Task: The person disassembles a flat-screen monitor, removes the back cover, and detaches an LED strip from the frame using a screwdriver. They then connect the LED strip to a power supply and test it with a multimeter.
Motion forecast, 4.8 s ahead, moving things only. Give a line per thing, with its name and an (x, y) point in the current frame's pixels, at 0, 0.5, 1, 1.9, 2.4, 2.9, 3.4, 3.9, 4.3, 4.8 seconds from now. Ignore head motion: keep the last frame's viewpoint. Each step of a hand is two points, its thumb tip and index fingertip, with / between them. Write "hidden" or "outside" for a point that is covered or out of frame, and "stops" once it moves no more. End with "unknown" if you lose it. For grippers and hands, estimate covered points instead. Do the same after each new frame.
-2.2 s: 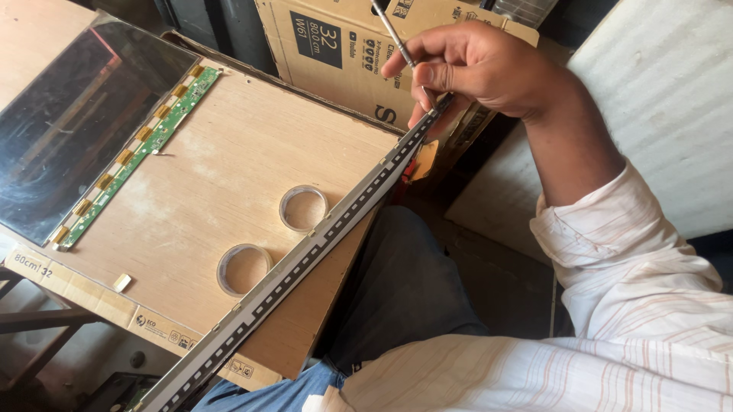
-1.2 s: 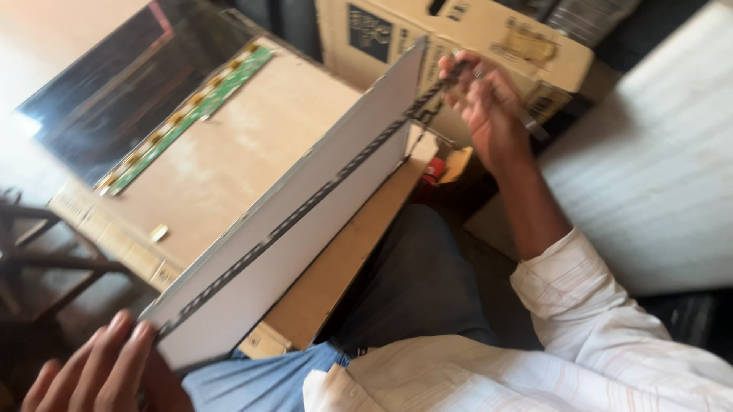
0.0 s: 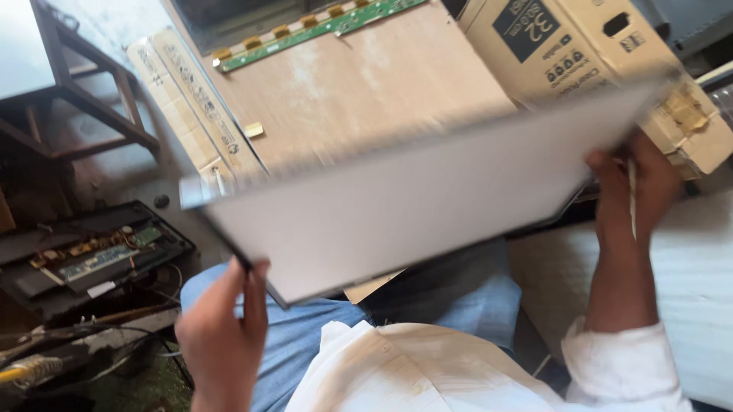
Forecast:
white backlight panel: (418, 200) (397, 181) (373, 191) (373, 191) (373, 191) (373, 191) (396, 182) (410, 198) stops
thin black plastic bezel frame: (418, 195) (397, 182) (413, 174) outside hidden hidden hidden hidden hidden hidden
metal pry tool: (632, 197) (532, 131) (551, 115) (358, 305) (402, 348) (541, 267) (584, 225) (581, 218) (462, 268) (462, 287)
left hand: (263, 270)/(258, 262) (267, 199)/(253, 211) (260, 198)/(252, 206) unknown
right hand: (590, 156)/(603, 135) (509, 117)/(515, 104) (544, 105)/(548, 98) (301, 320)/(291, 317) (355, 360)/(326, 344) (505, 262)/(496, 247) (566, 207)/(573, 194) (554, 207)/(577, 188) (444, 280)/(430, 244) (431, 282)/(430, 277)

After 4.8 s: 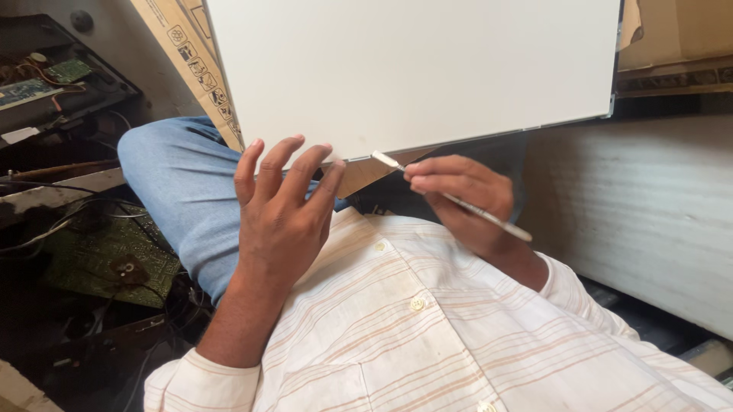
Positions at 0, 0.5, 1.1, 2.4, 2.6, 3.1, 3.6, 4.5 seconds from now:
white backlight panel: (412, 57) (413, 63) (417, 68) (392, 29) (389, 19) (385, 9) (390, 2) outside
metal pry tool: (452, 197) (442, 200) (441, 203) (571, 136) (550, 135) (553, 128) (663, 47) outside
left hand: (329, 189)/(337, 170) (340, 189)/(346, 166) (340, 159)/(352, 139) (330, 171)/(338, 158) (329, 166)/(333, 159) (339, 170)/(339, 155) outside outside
right hand: (415, 184)/(415, 180) (409, 183)/(409, 177) (410, 181)/(410, 178) (516, 137)/(536, 123) (506, 128)/(514, 121) (515, 116)/(522, 114) (617, 26)/(614, 5) outside

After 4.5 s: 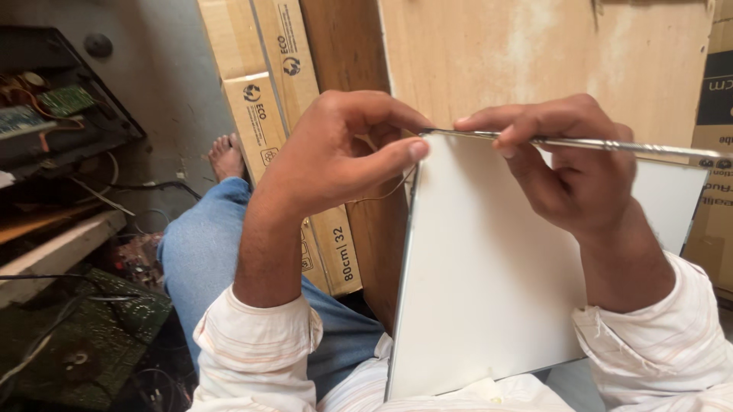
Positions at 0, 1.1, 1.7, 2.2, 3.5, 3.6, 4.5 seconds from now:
white backlight panel: (504, 263) (499, 247) (507, 253) (502, 247) (523, 248) (520, 244) (513, 245)
metal pry tool: (578, 143) (620, 168) (656, 175) (646, 190) (582, 154) (568, 152) (555, 66)
left hand: (422, 148)/(424, 128) (419, 152)/(414, 136) (412, 161)/(407, 143) (404, 164)/(400, 149) (450, 141)/(451, 138) (447, 138)/(448, 135) (435, 132)/(441, 132)
right hand: (496, 131)/(499, 129) (539, 150)/(560, 135) (556, 159)/(573, 144) (549, 171)/(575, 158) (514, 144)/(529, 136) (512, 142)/(527, 136) (500, 118)/(505, 104)

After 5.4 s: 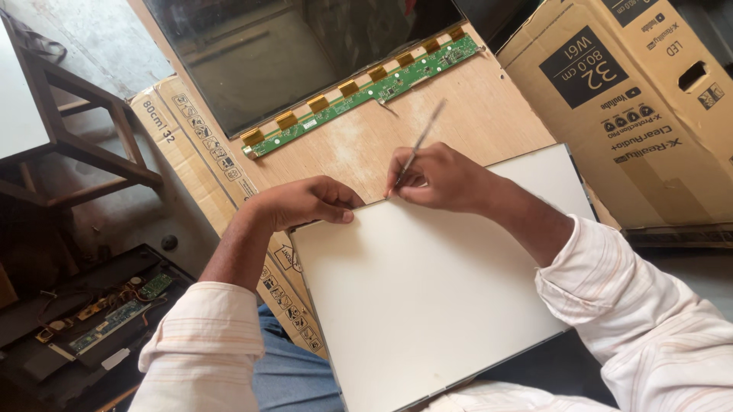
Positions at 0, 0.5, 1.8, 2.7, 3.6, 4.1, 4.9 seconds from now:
white backlight panel: (444, 278) (450, 277) (451, 279) (450, 279) (453, 283) (455, 287) (455, 289)
metal pry tool: (417, 147) (423, 186) (428, 194) (436, 180) (449, 187) (462, 179) (462, 173)
left hand: (352, 218)/(365, 215) (354, 218)/(366, 215) (358, 214)/(369, 211) (379, 208)/(386, 207) (394, 233)/(386, 217) (395, 234)/(388, 217) (411, 223)/(402, 208)
right hand: (393, 191)/(390, 183) (381, 206)/(382, 198) (381, 207)/(387, 199) (398, 200)/(400, 186) (408, 202)/(413, 193) (417, 197)/(424, 187) (412, 194)/(415, 189)

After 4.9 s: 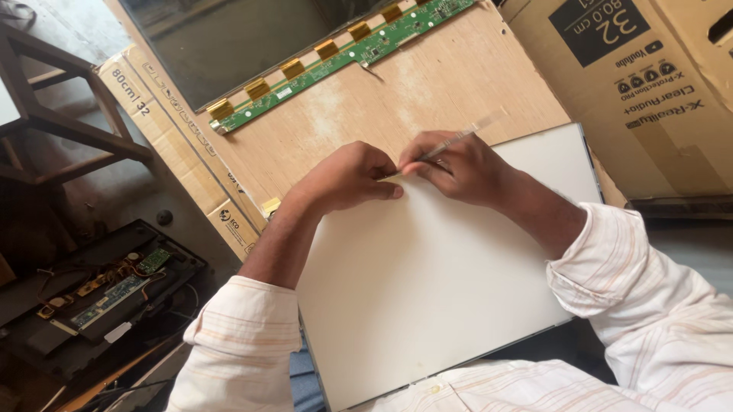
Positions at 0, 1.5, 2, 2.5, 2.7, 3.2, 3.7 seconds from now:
metal pry tool: (449, 142) (471, 163) (494, 149) (472, 165) (449, 160) (442, 105) (698, 197)
left hand: (397, 197)/(388, 180) (394, 203)/(386, 192) (392, 202)/(386, 192) (428, 194)/(418, 174) (422, 197)/(410, 179) (419, 193)/(408, 174) (405, 172)/(401, 160)
right hand: (394, 167)/(399, 161) (420, 181)/(429, 173) (445, 167)/(453, 160) (431, 172)/(438, 163) (426, 172)/(437, 162) (420, 154)/(429, 143) (638, 174)/(639, 170)

